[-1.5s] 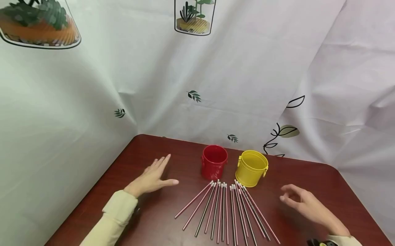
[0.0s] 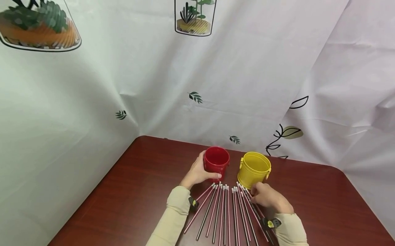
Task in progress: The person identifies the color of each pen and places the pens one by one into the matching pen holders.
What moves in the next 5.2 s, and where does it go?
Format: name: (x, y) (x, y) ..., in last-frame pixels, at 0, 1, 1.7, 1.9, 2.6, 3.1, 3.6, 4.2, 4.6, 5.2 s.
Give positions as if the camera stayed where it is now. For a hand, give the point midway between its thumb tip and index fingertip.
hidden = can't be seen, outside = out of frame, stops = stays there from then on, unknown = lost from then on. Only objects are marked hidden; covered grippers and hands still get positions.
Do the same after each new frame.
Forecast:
red pencil with white eraser: (260, 214) (260, 214) (259, 210) (257, 205) (255, 196) (256, 190) (255, 181) (249, 162) (242, 140) (231, 141)
right hand: (251, 201) (249, 202) (249, 191) (250, 188) (252, 179) (256, 176) (258, 170) (255, 150) (246, 131) (236, 129)

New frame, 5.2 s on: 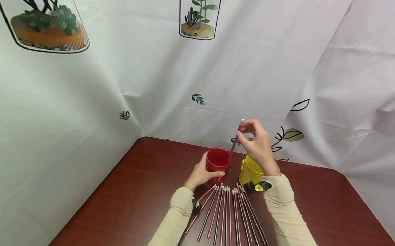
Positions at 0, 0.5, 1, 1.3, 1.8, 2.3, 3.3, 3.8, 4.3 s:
red pencil with white eraser: (235, 141) (233, 142) (228, 146) (226, 151) (225, 159) (224, 164) (215, 154) stops
right hand: (239, 130) (236, 132) (233, 137) (230, 143) (228, 152) (226, 157) (232, 164) (240, 184) (243, 195)

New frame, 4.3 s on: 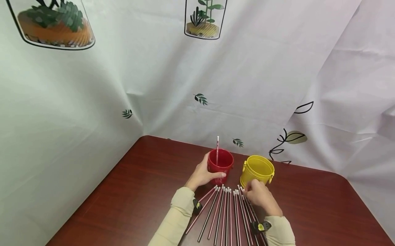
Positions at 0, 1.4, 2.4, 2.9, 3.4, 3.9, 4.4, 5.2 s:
red pencil with white eraser: (253, 215) (252, 215) (248, 203) (248, 195) (248, 189) (247, 185) stops
right hand: (245, 196) (242, 200) (245, 188) (244, 182) (246, 177) stops

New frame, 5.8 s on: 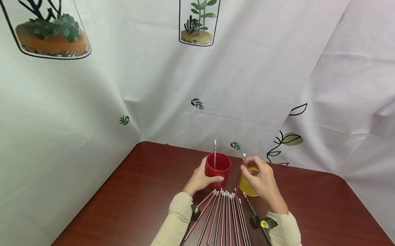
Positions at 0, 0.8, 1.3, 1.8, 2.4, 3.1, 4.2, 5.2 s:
red pencil with white eraser: (240, 176) (234, 150) (231, 147) (229, 153) (226, 163) (225, 168) (216, 158) (216, 158)
right hand: (241, 167) (237, 140) (234, 138) (231, 145) (226, 157) (224, 163) (231, 183) (237, 198)

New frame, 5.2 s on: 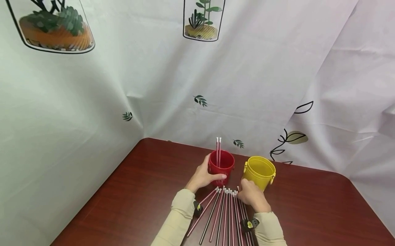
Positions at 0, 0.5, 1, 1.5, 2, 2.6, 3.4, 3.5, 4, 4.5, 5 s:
red pencil with white eraser: (244, 216) (244, 216) (243, 213) (242, 207) (241, 203) (242, 198) (241, 187) (242, 186) (243, 174) (238, 152) (235, 145)
right hand: (240, 196) (239, 197) (236, 196) (235, 188) (235, 184) (238, 181) (239, 173) (239, 172) (242, 161) (239, 141) (236, 133)

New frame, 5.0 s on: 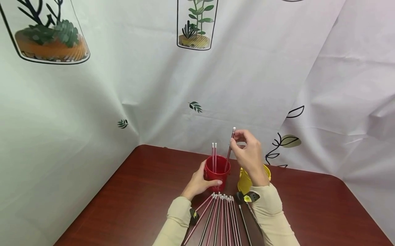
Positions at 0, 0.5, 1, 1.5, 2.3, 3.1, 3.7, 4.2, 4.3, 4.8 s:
red pencil with white eraser: (230, 150) (226, 158) (223, 167) (219, 161) stops
red pencil with white eraser: (235, 227) (235, 227) (235, 227) (235, 227) (235, 227) (236, 226) (238, 220) (238, 215) (237, 214) (236, 206)
right hand: (230, 138) (226, 148) (222, 160) (224, 163) (234, 204) (232, 210) (231, 204) (233, 198) (233, 197) (235, 189)

